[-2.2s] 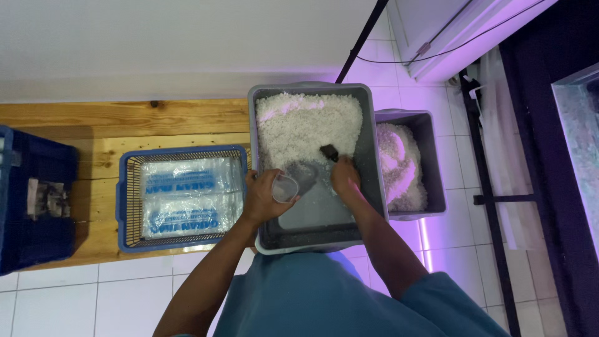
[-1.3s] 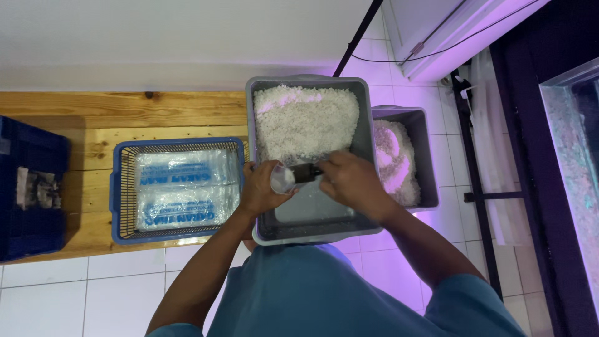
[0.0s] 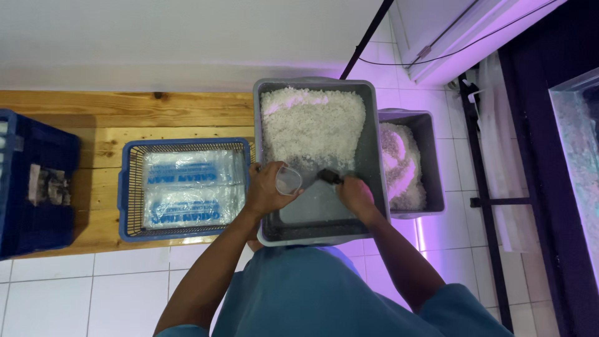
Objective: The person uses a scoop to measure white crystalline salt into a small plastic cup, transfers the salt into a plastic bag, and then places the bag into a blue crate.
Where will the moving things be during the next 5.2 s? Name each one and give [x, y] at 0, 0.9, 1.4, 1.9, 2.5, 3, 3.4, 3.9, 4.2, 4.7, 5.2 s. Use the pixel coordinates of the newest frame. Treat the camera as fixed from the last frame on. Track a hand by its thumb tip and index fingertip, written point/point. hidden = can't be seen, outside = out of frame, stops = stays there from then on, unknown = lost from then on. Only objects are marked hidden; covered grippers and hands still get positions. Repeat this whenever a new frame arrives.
black scoop: [329, 177] [329, 158] [299, 177] [336, 172] [333, 154] [314, 174] [307, 170] [309, 177] [295, 154] [330, 158] [299, 178]
right hand: [340, 190]/[346, 192] [349, 168]/[349, 158] [314, 183]/[319, 181] [343, 187]/[352, 190] [347, 169]/[349, 166] [330, 187]/[333, 176] [330, 185]/[334, 181] [313, 191]/[318, 191] [300, 166]/[302, 167] [351, 171]/[347, 159] [316, 185]/[314, 177]

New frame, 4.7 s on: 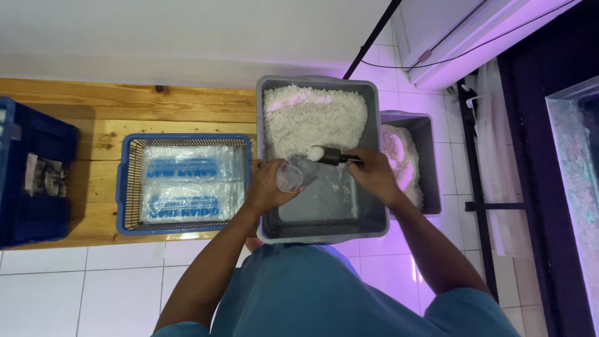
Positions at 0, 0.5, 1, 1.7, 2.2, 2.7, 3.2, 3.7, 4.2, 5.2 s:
black scoop: [330, 156] [299, 175] [335, 171] [327, 154] [298, 173] [339, 167] [334, 148] [337, 165] [301, 173] [317, 153]
right hand: [351, 170]/[347, 158] [316, 183]/[315, 174] [344, 185]/[349, 188] [343, 168]/[343, 160] [310, 180]/[311, 177] [347, 180]/[353, 178] [339, 163]/[342, 164] [355, 180]/[354, 169] [320, 180]/[317, 176] [325, 166]/[329, 161]

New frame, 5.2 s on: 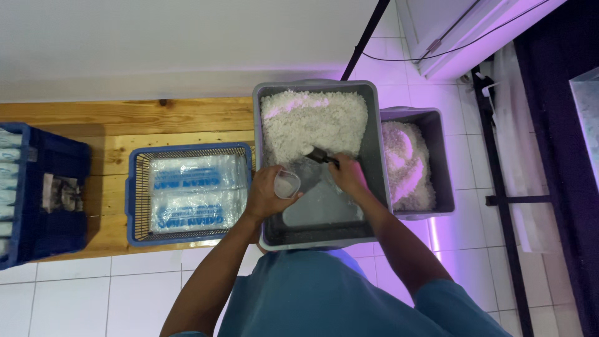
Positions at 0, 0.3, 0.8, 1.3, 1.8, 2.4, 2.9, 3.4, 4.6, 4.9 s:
black scoop: [319, 155] [330, 161] [296, 182] [343, 166] [337, 150] [312, 173] [324, 162] [322, 147] [298, 179] [337, 167]
right hand: [328, 168]/[332, 163] [350, 170]/[347, 161] [312, 187]/[312, 184] [349, 179]/[354, 181] [344, 166]/[347, 162] [330, 182]/[331, 174] [339, 180]/[343, 168] [327, 160]/[333, 157] [317, 182]/[317, 183] [347, 181]/[351, 172]

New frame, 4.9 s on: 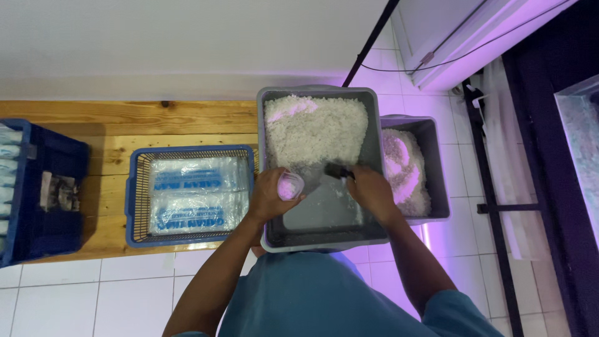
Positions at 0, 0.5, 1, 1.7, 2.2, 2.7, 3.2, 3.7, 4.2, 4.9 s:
black scoop: [338, 171] [316, 151] [339, 158] [302, 185] [329, 183] [312, 154] [333, 159] [299, 179] [325, 154] [349, 194]
right hand: [347, 185]/[351, 176] [319, 165]/[322, 160] [354, 171]/[353, 164] [320, 187]/[320, 185] [339, 204]/[345, 203] [319, 170]/[321, 173] [353, 174]/[353, 168] [321, 183]/[331, 185] [346, 174]/[350, 166] [347, 218]/[353, 209]

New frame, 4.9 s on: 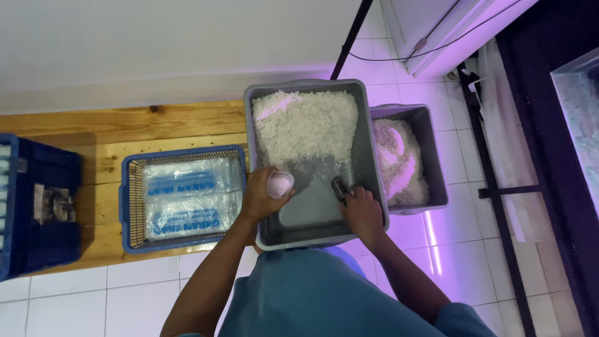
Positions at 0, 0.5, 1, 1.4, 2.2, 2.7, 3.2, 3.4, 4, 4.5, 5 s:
clear plastic bag with blue print: [280, 184] [282, 188] [310, 173] [300, 181] [300, 179] [298, 181] [303, 186] [305, 190] [313, 200] [303, 199] [289, 206]
left hand: [293, 199]/[277, 177] [294, 200]/[284, 180] [330, 188]/[303, 153] [311, 193]/[307, 176] [312, 202]/[310, 183] [311, 198]/[308, 183] [314, 207]/[312, 185] [314, 212]/[312, 186] [316, 216]/[317, 198] [308, 214]/[309, 196] [307, 216]/[306, 211]
right hand: [343, 212]/[349, 203] [330, 216]/[335, 217] [297, 205]/[302, 173] [303, 224]/[299, 201] [301, 205]/[299, 204] [298, 232]/[298, 219] [300, 221]/[295, 207] [304, 224]/[299, 205] [314, 213]/[312, 199] [344, 171]/[340, 166] [294, 210]/[295, 207]

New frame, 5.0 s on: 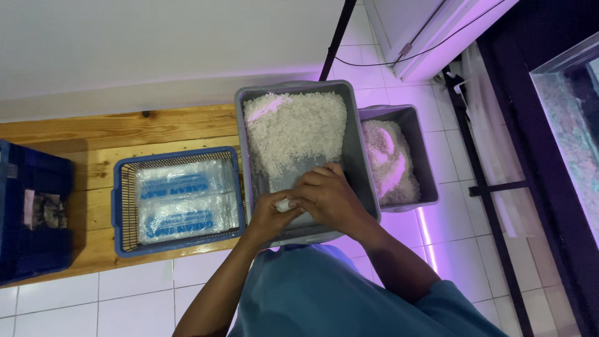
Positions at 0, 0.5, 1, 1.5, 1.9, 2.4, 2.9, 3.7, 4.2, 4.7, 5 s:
clear plastic bag with blue print: [286, 204] [273, 206] [278, 207] [289, 213] [289, 214] [293, 207] [286, 199] [268, 197] [251, 201] [179, 215] [150, 225]
left hand: [305, 214]/[304, 209] [292, 212]/[292, 208] [290, 209]/[291, 215] [305, 219]/[302, 223] [305, 219]/[304, 218] [308, 214]/[309, 212] [303, 209]/[303, 193] [283, 212]/[282, 194] [264, 214]/[263, 197] [181, 212]/[183, 204] [139, 204]/[148, 198]
right hand: [292, 206]/[293, 203] [272, 203]/[275, 202] [276, 212]/[279, 207] [287, 210]/[295, 212] [291, 207]/[296, 215] [301, 200]/[303, 208] [298, 187]/[301, 195] [282, 190]/[288, 194] [270, 188]/[273, 188] [203, 212]/[193, 201] [151, 239]/[153, 237]

